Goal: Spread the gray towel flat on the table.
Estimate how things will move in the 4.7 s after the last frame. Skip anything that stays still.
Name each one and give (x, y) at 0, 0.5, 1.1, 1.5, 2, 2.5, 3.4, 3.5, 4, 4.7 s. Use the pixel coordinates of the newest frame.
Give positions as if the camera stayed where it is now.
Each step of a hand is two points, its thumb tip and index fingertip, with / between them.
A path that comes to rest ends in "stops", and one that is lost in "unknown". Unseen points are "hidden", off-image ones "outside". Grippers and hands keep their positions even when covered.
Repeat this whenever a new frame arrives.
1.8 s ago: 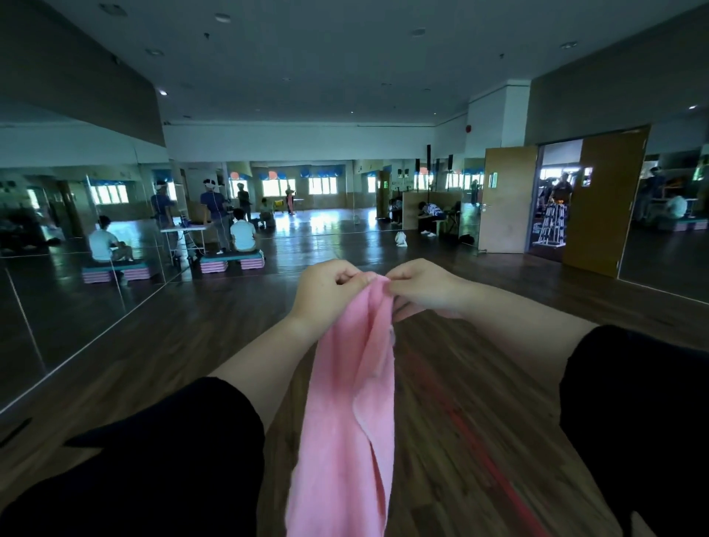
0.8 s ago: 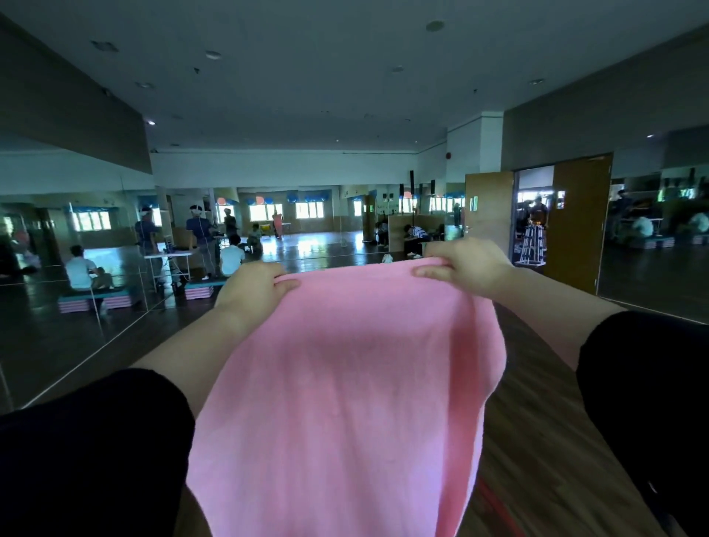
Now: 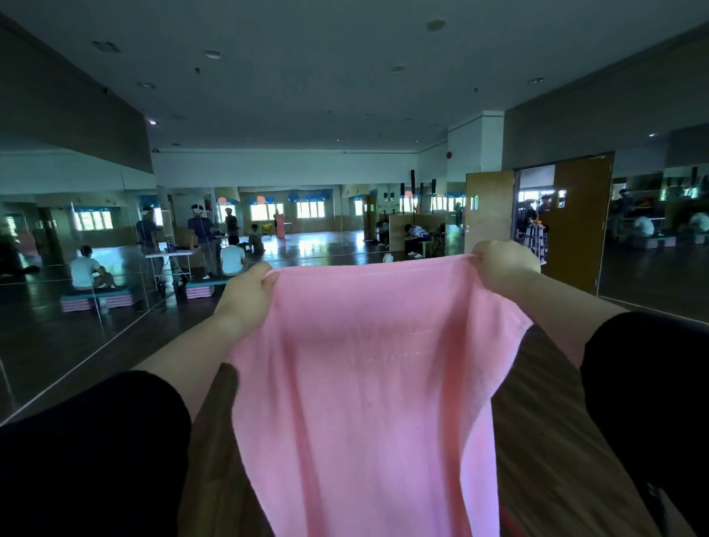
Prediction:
pink towel: (371, 399) (365, 396) (456, 387) (553, 418) outside outside hidden hidden hidden hidden
left hand: (272, 272)/(267, 290) (302, 250)/(301, 265) (447, 221)/(446, 222) (662, 231)/(661, 235) unknown
right hand: (485, 260)/(479, 267) (514, 244)/(496, 243) (692, 215)/(677, 218) outside unknown

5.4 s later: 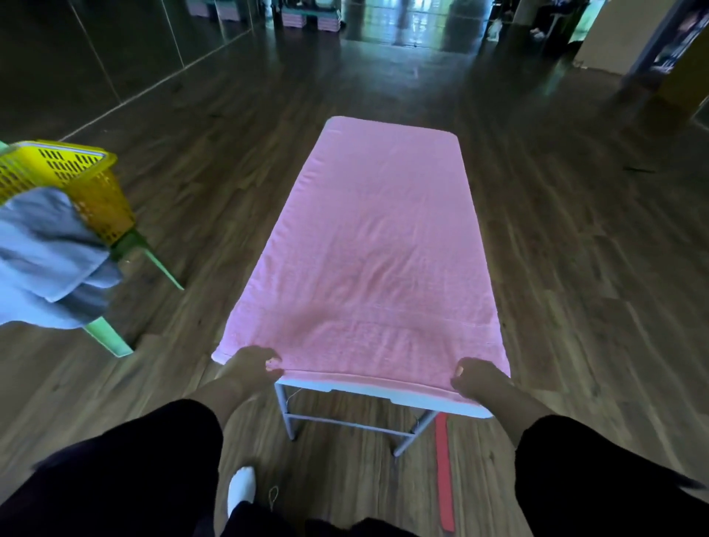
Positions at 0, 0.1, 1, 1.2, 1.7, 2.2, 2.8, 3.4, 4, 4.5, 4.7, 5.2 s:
pink towel: (379, 221) (394, 199) (394, 199) (394, 199) (394, 199) (394, 199) (378, 187) (362, 161) (356, 152) (352, 152) stops
left hand: (279, 368)/(279, 359) (280, 355)/(278, 349) (144, 173)/(150, 174) (161, 148)/(167, 150) (252, 88)/(257, 93) (326, 96)/(332, 100) (334, 119)/(345, 124) (330, 115)/(339, 122) (321, 128)/(331, 133) (308, 154)/(327, 158) (306, 161)/(321, 168) (301, 172)/(309, 180)
right hand: (459, 382)/(458, 381) (434, 355)/(436, 352) (204, 177)/(203, 184) (220, 160)/(221, 169) (287, 104)/(291, 111) (340, 116)/(344, 123) (322, 141)/(338, 141) (310, 144)/(326, 143) (295, 161)/(317, 160) (293, 193)/(316, 198) (274, 205)/(301, 201) (255, 222)/(287, 220)

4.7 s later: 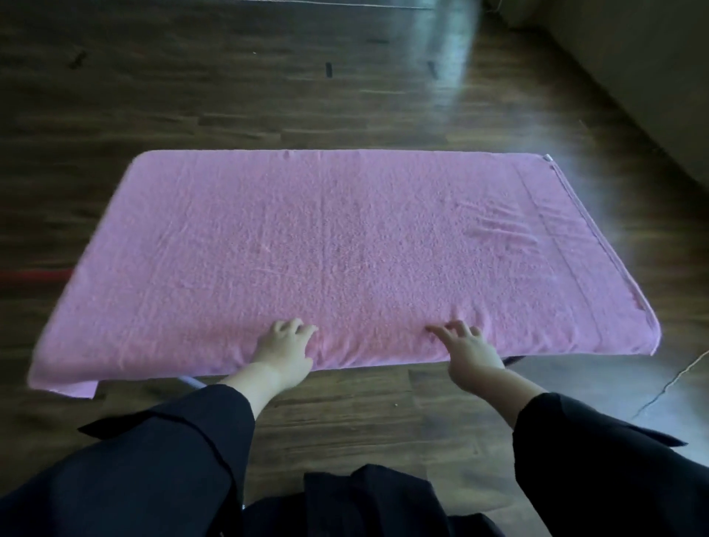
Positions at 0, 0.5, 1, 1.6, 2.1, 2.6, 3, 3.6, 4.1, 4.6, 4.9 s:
pink towel: (343, 249) (358, 244) (320, 221) (320, 221) (320, 221) (320, 221) (320, 221) (320, 221) (547, 176) (531, 171) (529, 168)
left hand: (307, 355)/(315, 326) (374, 338)/(380, 325) (496, 318)/(504, 306) outside outside outside (650, 133)/(637, 126) (644, 212)/(619, 211) (634, 263)/(608, 266) (626, 266)/(607, 263) (625, 269)/(609, 270)
right hand: (465, 359)/(427, 327) (508, 377)/(476, 334) (585, 366)/(580, 332) outside outside outside (679, 124)/(660, 117) (614, 179)/(595, 182) (589, 197)/(571, 202) (568, 177)/(557, 183) (564, 177)/(559, 185)

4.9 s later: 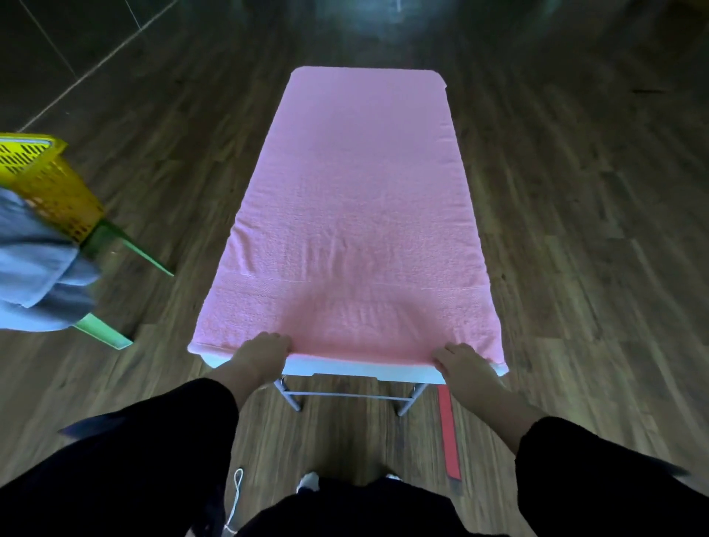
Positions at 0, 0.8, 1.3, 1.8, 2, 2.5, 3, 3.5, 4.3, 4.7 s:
pink towel: (360, 183) (372, 178) (379, 181) (361, 183) (348, 184) (326, 185) (333, 181) (344, 176) (353, 175) (357, 176)
left hand: (275, 350)/(285, 349) (374, 354)/(381, 340) (371, 356)/(379, 345) (301, 363)/(311, 341) (245, 357)/(257, 331) (181, 343)/(198, 336) (249, 351)/(256, 336) (234, 321)/(243, 309) (314, 323)/(327, 324) (315, 323)/(328, 325)
right hand: (444, 362)/(434, 359) (498, 355)/(479, 345) (518, 347)/(510, 344) (401, 389)/(376, 346) (392, 382)/(372, 342) (379, 389)/(370, 343) (425, 372)/(417, 342) (436, 334)/(437, 319) (508, 354)/(489, 346) (509, 336)/(508, 322)

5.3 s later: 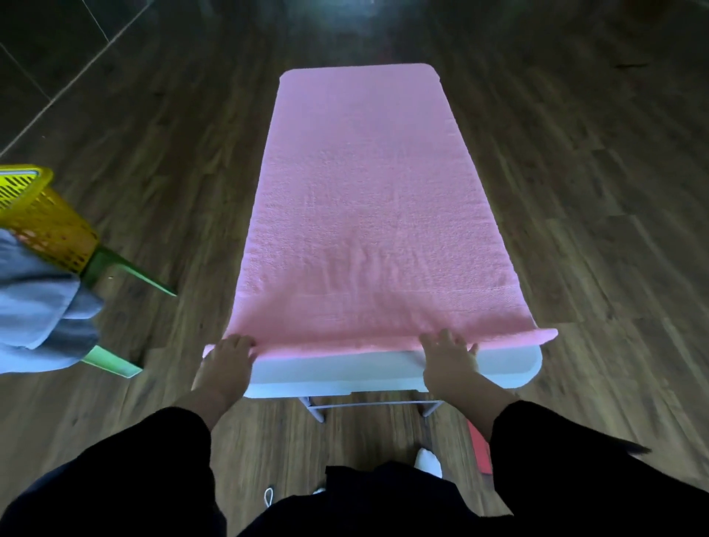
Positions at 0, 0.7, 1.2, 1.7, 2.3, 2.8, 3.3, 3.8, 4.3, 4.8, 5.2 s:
pink towel: (368, 188) (356, 193) (367, 182) (371, 177) (366, 173) (365, 169) (364, 174) (366, 169) (365, 172) (368, 186) (367, 179)
left hand: (248, 356)/(248, 348) (280, 356)/(284, 340) (269, 329)/(281, 311) (292, 338)/(288, 316) (273, 322)/(279, 308) (278, 293)/(277, 289) (280, 291)/(277, 288) (283, 293)/(291, 281) (291, 279)/(292, 276) (296, 296)/(292, 301) (302, 295)/(301, 274)
right hand: (441, 368)/(428, 335) (471, 357)/(465, 333) (485, 325)/(487, 308) (488, 329)/(486, 315) (496, 316)/(490, 302) (491, 293)/(482, 281) (481, 283)/(482, 275) (480, 279)/(476, 271) (477, 280)/(470, 265) (469, 294)/(475, 293) (463, 293)/(457, 272)

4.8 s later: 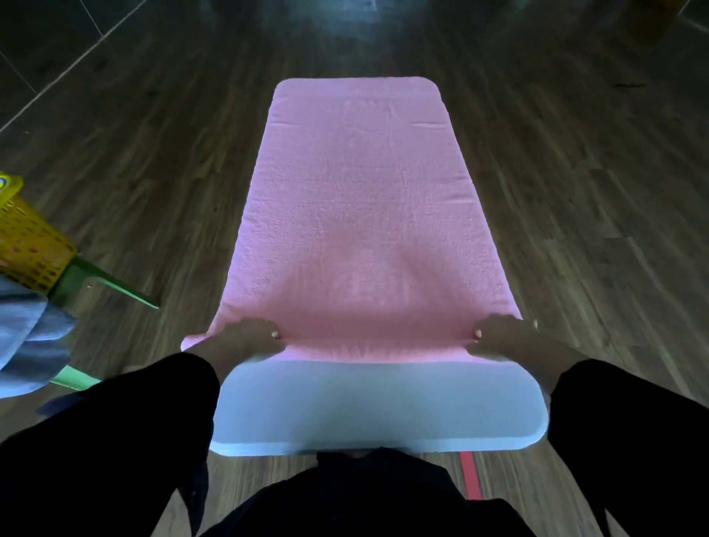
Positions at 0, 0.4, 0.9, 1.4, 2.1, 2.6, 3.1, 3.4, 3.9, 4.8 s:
pink towel: (363, 219) (362, 212) (362, 216) (360, 227) (360, 224) (361, 231) (364, 232) (365, 230) (365, 257) (366, 251)
left hand: (280, 339)/(275, 343) (286, 337)/(286, 312) (283, 345)/(284, 323) (270, 327)/(273, 318) (283, 317)/(282, 304) (293, 338)/(290, 332) (300, 329)/(300, 315) (298, 308)/(295, 283) (303, 332)/(293, 324) (320, 331)/(310, 306)
right hand: (469, 343)/(475, 339) (462, 340)/(457, 316) (466, 344)/(464, 321) (476, 334)/(470, 321) (462, 319)/(465, 306) (450, 335)/(456, 329) (450, 335)/(451, 318) (463, 309)/(466, 288) (469, 340)/(462, 326) (447, 326)/(458, 306)

